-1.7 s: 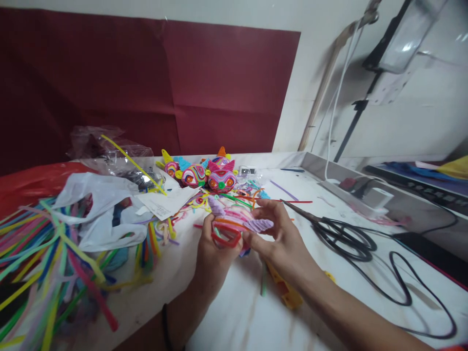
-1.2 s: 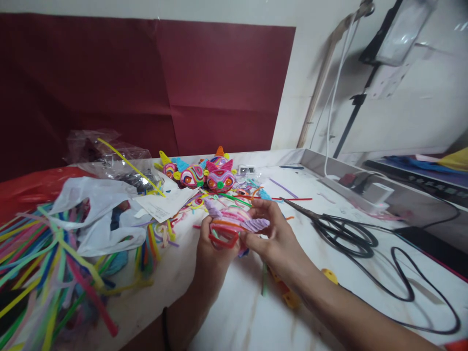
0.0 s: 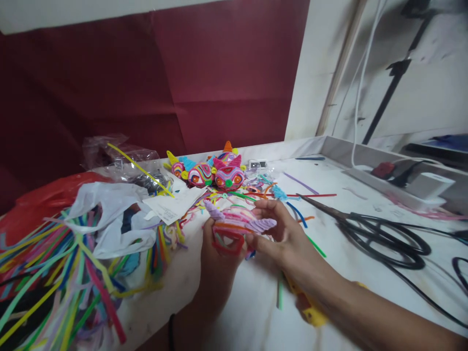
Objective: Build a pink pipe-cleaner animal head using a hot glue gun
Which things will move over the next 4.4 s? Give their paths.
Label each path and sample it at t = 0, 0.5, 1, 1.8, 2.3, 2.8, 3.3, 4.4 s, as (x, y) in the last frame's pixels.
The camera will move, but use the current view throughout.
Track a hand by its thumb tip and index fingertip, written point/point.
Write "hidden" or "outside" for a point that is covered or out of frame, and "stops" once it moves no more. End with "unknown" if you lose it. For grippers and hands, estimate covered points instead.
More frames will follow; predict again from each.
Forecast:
pink pipe-cleaner animal head with lilac ears: (234, 231) (238, 232) (250, 230) (250, 228) (248, 228) stops
right hand: (247, 236)/(254, 207) (253, 237)/(258, 210) (264, 229)/(266, 208) (267, 227)/(266, 204) (267, 230)/(268, 204) (269, 230)/(271, 205) (262, 231)/(267, 204) (262, 236)/(265, 206)

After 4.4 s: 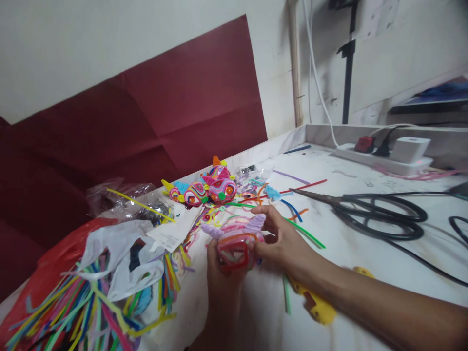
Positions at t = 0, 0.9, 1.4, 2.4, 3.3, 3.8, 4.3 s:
pink pipe-cleaner animal head with lilac ears: (237, 244) (237, 244) (230, 235) (235, 188) stops
left hand: (249, 249)/(231, 237) (250, 250)/(229, 236) (243, 242)/(223, 231) (240, 202)/(208, 181) (234, 205)/(240, 199) stops
right hand: (250, 246)/(251, 215) (252, 247)/(254, 218) (244, 233)/(239, 216) (247, 187)/(244, 174) (243, 194)/(243, 173) (240, 192)/(242, 174) (243, 194)/(243, 175)

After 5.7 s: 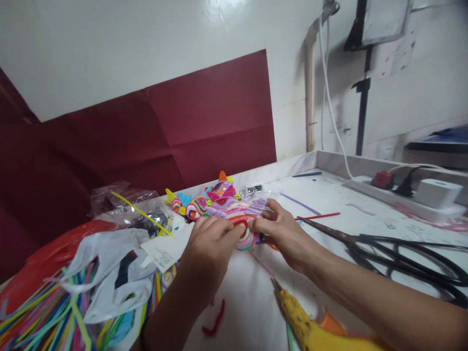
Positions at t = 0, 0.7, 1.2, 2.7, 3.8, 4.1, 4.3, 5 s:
left hand: (240, 233)/(245, 229) (244, 233)/(246, 225) (241, 232)/(246, 225) (236, 228)/(246, 220) (237, 230)/(243, 223) (231, 231)/(238, 234) (228, 231)/(237, 234) (231, 231)/(239, 233)

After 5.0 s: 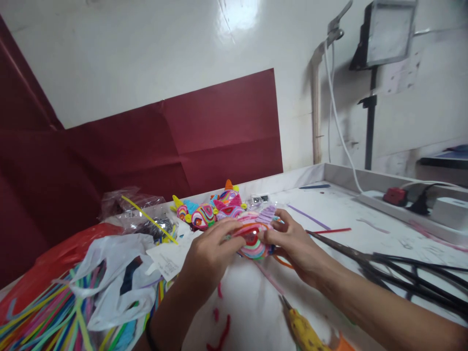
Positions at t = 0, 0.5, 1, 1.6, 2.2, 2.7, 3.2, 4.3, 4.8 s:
left hand: (242, 242)/(249, 244) (237, 239)/(246, 240) (240, 247)/(247, 238) (237, 244)/(248, 232) (242, 236)/(244, 234) (239, 234)/(239, 235) (234, 229)/(224, 226) (240, 232)/(242, 224) (239, 234)/(242, 231)
right hand: (258, 235)/(263, 214) (260, 233)/(264, 211) (260, 229)/(267, 209) (259, 225)/(268, 207) (256, 229)/(269, 211) (258, 231)/(269, 211) (257, 234)/(267, 212) (258, 234)/(267, 214) (259, 238)/(266, 219)

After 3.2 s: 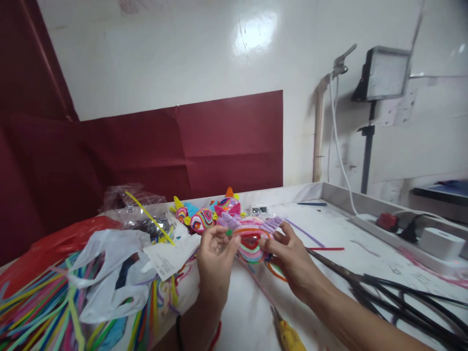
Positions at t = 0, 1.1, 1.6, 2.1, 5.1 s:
left hand: (235, 235)/(225, 231) (240, 239)/(243, 231) (239, 240)/(242, 238) (239, 244)/(239, 243) (234, 236)/(239, 234)
right hand: (258, 241)/(267, 222) (258, 242)/(267, 224) (259, 246)/(266, 229) (258, 248)/(263, 233) outside

